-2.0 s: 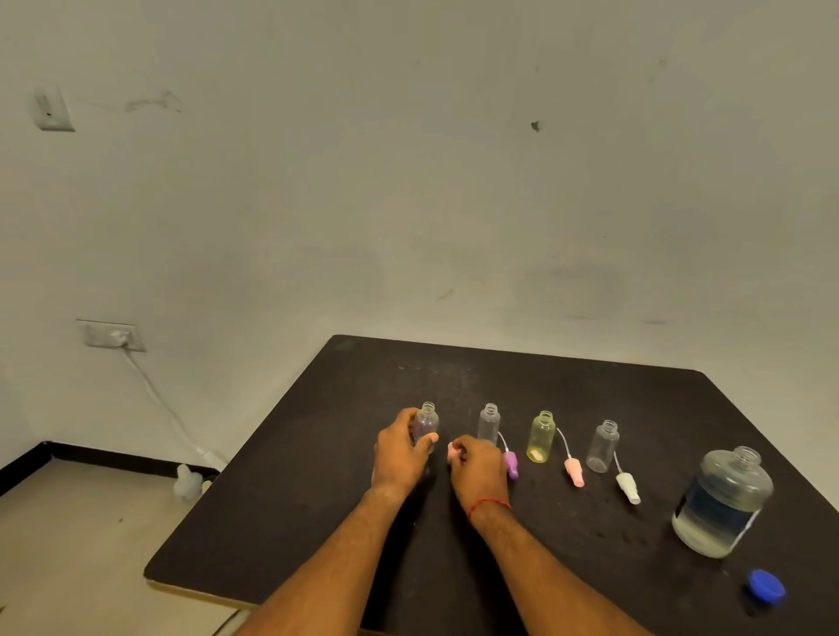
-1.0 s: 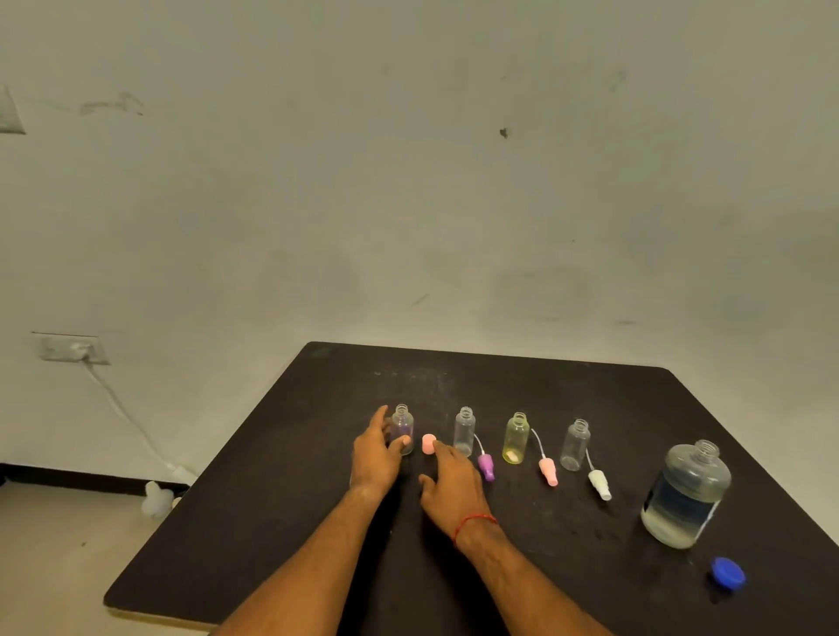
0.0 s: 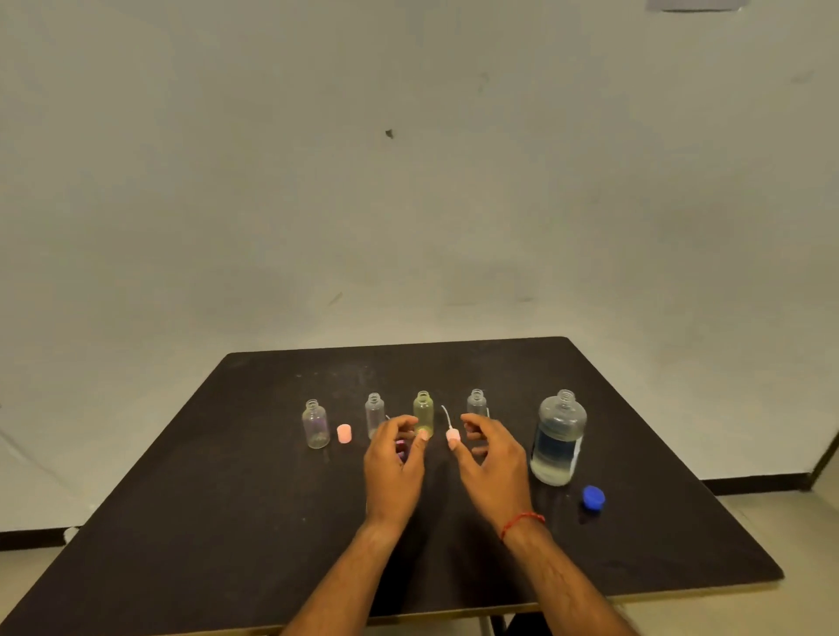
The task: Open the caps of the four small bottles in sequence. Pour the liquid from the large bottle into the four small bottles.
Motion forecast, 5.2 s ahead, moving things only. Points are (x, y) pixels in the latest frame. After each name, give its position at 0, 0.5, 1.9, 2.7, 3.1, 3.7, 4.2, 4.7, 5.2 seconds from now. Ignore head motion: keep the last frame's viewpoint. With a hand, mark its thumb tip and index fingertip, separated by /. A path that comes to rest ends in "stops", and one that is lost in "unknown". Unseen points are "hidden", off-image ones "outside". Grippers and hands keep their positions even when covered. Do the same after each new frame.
small clear bottle: (477, 407) (477, 407) (480, 385) (459, 387) stops
large clear bottle with blue label: (558, 439) (558, 439) (541, 397) (512, 384) (512, 380) (518, 372) stops
left hand: (424, 433)/(420, 422) (477, 425)/(461, 410) (492, 389)/(481, 371) (469, 392)/(464, 371) stops
right hand: (452, 440)/(460, 417) (529, 443)/(541, 435) (520, 415)/(544, 375) (508, 406)/(514, 358) (515, 404)/(512, 352) (526, 394)/(512, 338) stops

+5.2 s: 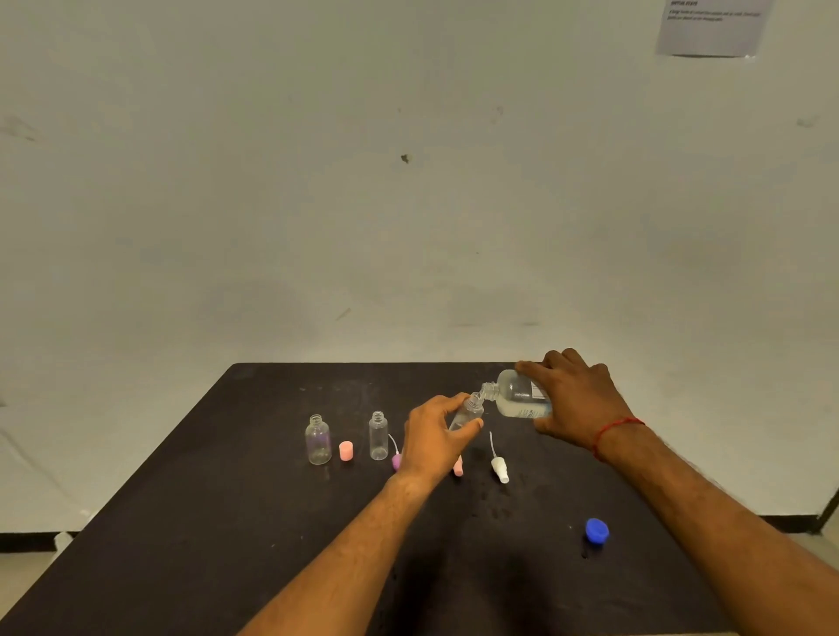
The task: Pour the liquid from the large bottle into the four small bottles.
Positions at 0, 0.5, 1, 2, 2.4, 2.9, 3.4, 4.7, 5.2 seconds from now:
small clear bottle: (468, 412) (467, 412) (469, 414) (479, 421) (478, 429) (477, 434) stops
large clear bottle with blue label: (523, 395) (522, 393) (525, 397) (557, 433) (559, 446) (560, 452) (563, 455) (534, 450) (529, 449)
left hand: (479, 417)/(473, 395) (478, 417)/(473, 395) (482, 420)/(474, 395) (485, 421)/(478, 399) (482, 430)/(473, 412) (481, 435)/(475, 419) (481, 439)/(476, 422) (432, 436)/(417, 426) (439, 432)/(430, 421)
right hand: (532, 419)/(517, 364) (530, 416)/(516, 361) (534, 421)/(520, 365) (533, 445)/(558, 408) (535, 457)/(560, 425) (537, 464)/(563, 433) (539, 466)/(565, 433) (510, 465)/(535, 428) (506, 461)/(529, 423)

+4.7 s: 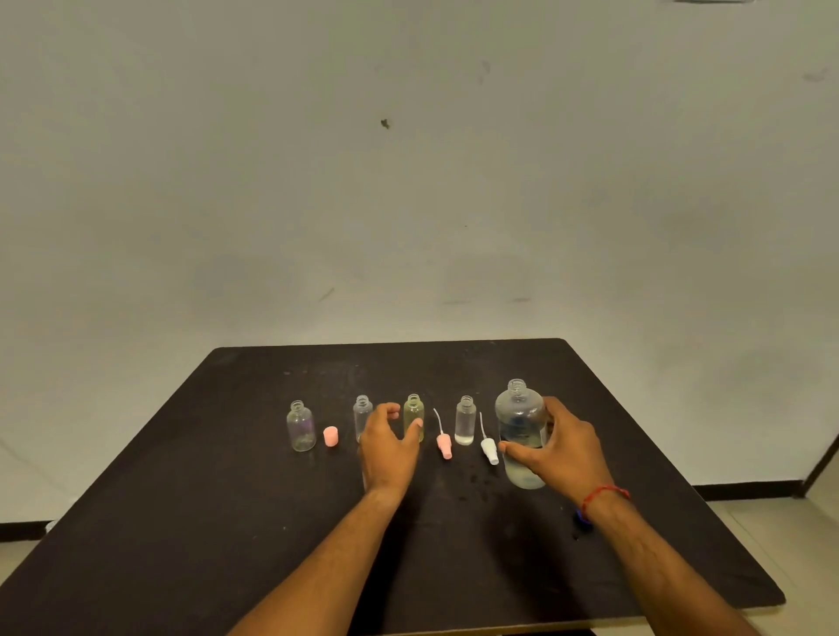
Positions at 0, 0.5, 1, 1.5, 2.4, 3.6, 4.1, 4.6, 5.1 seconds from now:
small yellow bottle: (413, 416) (416, 410) (418, 393) (411, 394) (399, 394) stops
large clear bottle with blue label: (523, 433) (518, 431) (486, 400) (476, 388) (467, 377) (469, 370) stops
left hand: (418, 420)/(402, 409) (426, 415)/(417, 403) (430, 402)/(423, 378) (425, 403)/(422, 376) (413, 403)/(407, 366) (416, 402)/(408, 364) (417, 402)/(407, 362) (417, 401)/(406, 360) (416, 400)/(412, 369)
right hand: (498, 448)/(524, 409) (493, 444)/(518, 404) (469, 425)/(484, 368) (466, 415)/(473, 354) (467, 400)/(461, 341) (469, 391)/(457, 331) stops

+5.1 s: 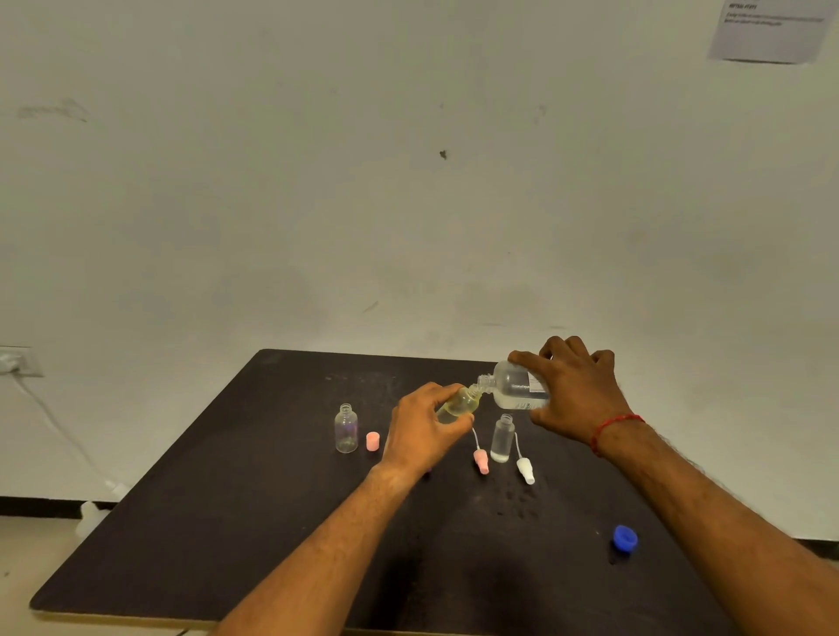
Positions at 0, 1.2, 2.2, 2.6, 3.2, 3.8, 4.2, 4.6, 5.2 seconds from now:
small yellow bottle: (459, 404) (464, 405) (462, 413) (458, 426) (453, 431) stops
large clear bottle with blue label: (522, 387) (527, 387) (548, 420) (563, 435) (565, 442) (558, 438) (537, 438) (516, 443) (512, 448)
left hand: (471, 411)/(469, 381) (478, 413)/(468, 378) (472, 417)/(459, 390) (465, 430)/(455, 412) (461, 435)/(452, 417) (458, 423)/(440, 400) (417, 424)/(415, 419) (410, 434)/(394, 420) (414, 424)/(400, 407)
right hand: (525, 406)/(511, 349) (531, 405)/(517, 349) (528, 431)/(546, 387) (540, 444)/(567, 406) (543, 448)/(569, 413) (535, 445)/(562, 408) (513, 446)/(539, 405) (492, 451)/(519, 411) (487, 456)/(514, 413)

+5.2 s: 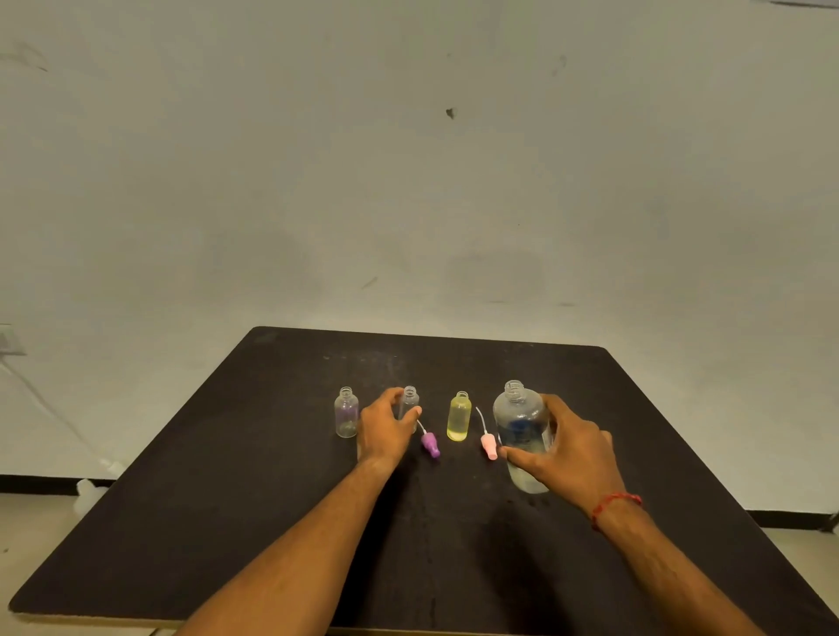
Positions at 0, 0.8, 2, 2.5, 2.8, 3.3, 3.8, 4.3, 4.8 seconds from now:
small clear bottle: (409, 407) (412, 394) (418, 401) (420, 400) (419, 399) (419, 399) (421, 401) (423, 403) (427, 406)
large clear bottle with blue label: (524, 437) (487, 393) (490, 377) (490, 372) (489, 371) (488, 371) (490, 374) (491, 376) (499, 396)
left hand: (417, 408)/(403, 389) (425, 399)/(413, 371) (434, 404)/(423, 371) stops
right hand: (498, 445)/(526, 399) (477, 418)/(487, 355) (492, 405)/(474, 337) (496, 397)/(473, 333) (496, 399)/(471, 334) (494, 398)/(470, 332) (496, 399)/(471, 336) (496, 406)/(475, 340) (487, 422)/(495, 366)

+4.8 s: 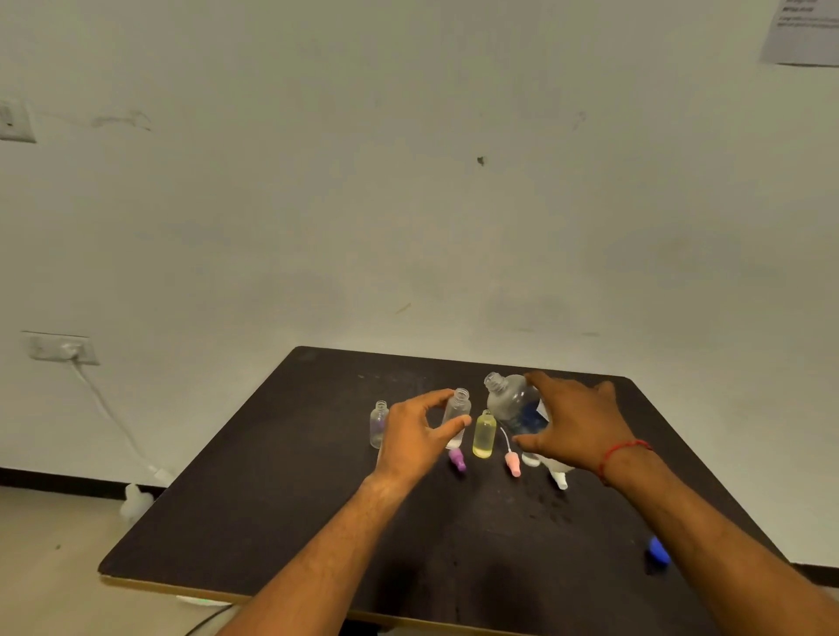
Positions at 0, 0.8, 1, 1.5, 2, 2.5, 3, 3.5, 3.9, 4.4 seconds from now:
small clear bottle: (456, 417) (433, 425) stops
large clear bottle with blue label: (522, 410) (532, 443) (530, 448) (526, 447) (504, 446) (482, 442) (462, 424) (435, 406) (432, 399) (434, 392)
left hand: (467, 416)/(454, 387) (440, 424)/(428, 403) (438, 427)/(428, 406) (438, 432)/(423, 403) (396, 421)/(394, 417) (393, 428)/(378, 413) (397, 423)/(384, 401) (389, 427)/(378, 401) (379, 428)/(374, 401) (385, 426)/(380, 395)
right hand: (511, 434)/(519, 384) (507, 454)/(533, 412) (506, 461)/(531, 418) (501, 459)/(527, 418) (479, 458)/(506, 414) (459, 453)/(483, 409) (443, 444)/(458, 386) (426, 434)/(430, 372) (426, 425)/(420, 361) (435, 414)/(418, 355)

